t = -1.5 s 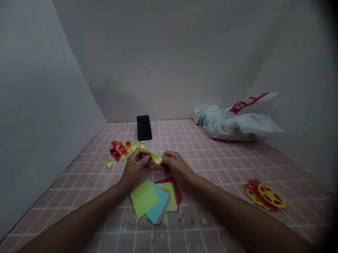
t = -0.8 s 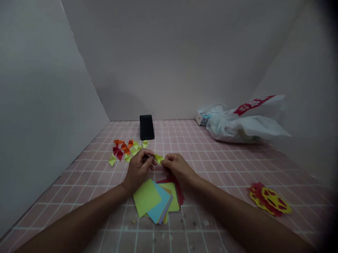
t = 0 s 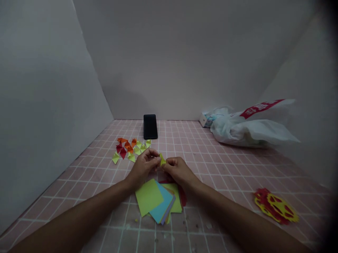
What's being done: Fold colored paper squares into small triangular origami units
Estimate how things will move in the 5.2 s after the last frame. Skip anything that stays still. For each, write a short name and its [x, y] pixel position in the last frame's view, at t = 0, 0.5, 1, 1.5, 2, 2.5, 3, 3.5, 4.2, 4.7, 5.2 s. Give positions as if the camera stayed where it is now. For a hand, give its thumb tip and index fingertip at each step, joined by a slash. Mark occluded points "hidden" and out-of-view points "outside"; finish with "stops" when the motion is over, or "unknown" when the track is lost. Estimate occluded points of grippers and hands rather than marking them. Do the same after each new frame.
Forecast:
small folded yellow paper: [162, 161] [161, 162] [163, 165] [162, 166] stops
right hand: [162, 165]/[166, 172] [162, 168]/[168, 174] [165, 156]/[170, 164] [162, 159]/[166, 162] [162, 160]/[165, 161] [162, 161]/[165, 162] [162, 161]/[165, 163] [163, 159]/[166, 162] [164, 161]/[165, 165] stops

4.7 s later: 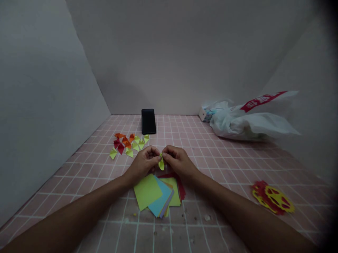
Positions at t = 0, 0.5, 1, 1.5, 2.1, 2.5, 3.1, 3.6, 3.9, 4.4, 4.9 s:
left hand: [164, 157]/[158, 156] [163, 156]/[160, 155] [163, 155]/[160, 156] [162, 155]/[159, 155] [165, 160]/[161, 159] [164, 158]/[160, 156] [162, 154]/[159, 154] [162, 155]/[159, 155] [163, 155]/[160, 156] [158, 152]/[156, 155] [157, 153]/[156, 155]

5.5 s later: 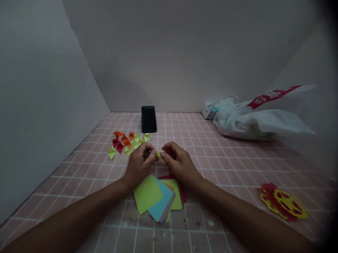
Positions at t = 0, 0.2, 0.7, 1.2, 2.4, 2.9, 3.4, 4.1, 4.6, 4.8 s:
small folded yellow paper: [159, 155] [160, 153] [164, 153] [165, 152] [161, 152] [161, 155] [162, 157] [161, 158] [162, 159] [161, 154]
left hand: [156, 151]/[154, 153] [154, 149]/[152, 151] [157, 153]/[155, 154] [159, 156]/[158, 156] [160, 159]/[158, 154] [161, 162]/[162, 150] [157, 165]/[162, 150] [157, 165]/[163, 151] [159, 162]/[162, 150] [158, 160]/[158, 148]
right hand: [161, 155]/[162, 153] [161, 156]/[164, 147] [162, 156]/[166, 149] [163, 156]/[167, 149] [161, 158]/[165, 156] [164, 152]/[165, 153] [167, 155]/[164, 150] [168, 158]/[163, 157] [167, 157]/[164, 155] [165, 154]/[164, 149]

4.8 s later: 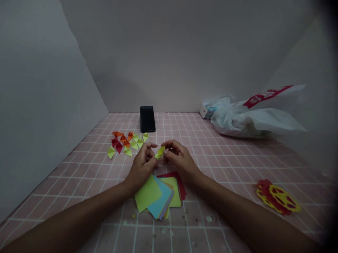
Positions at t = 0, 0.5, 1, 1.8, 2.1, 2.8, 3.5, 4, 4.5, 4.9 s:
small folded yellow paper: [160, 153] [161, 154] [161, 156] [162, 161] [161, 160] [162, 162] [162, 162] [162, 163] [162, 165] [162, 167]
left hand: [157, 158]/[157, 147] [160, 161]/[161, 148] [162, 160]/[161, 151] [161, 154]/[161, 157] [162, 154]/[162, 157] [162, 156]/[161, 157] [162, 154]/[162, 158] stops
right hand: [164, 153]/[163, 148] [163, 151]/[165, 150] [164, 153]/[163, 154] [162, 155]/[162, 156] stops

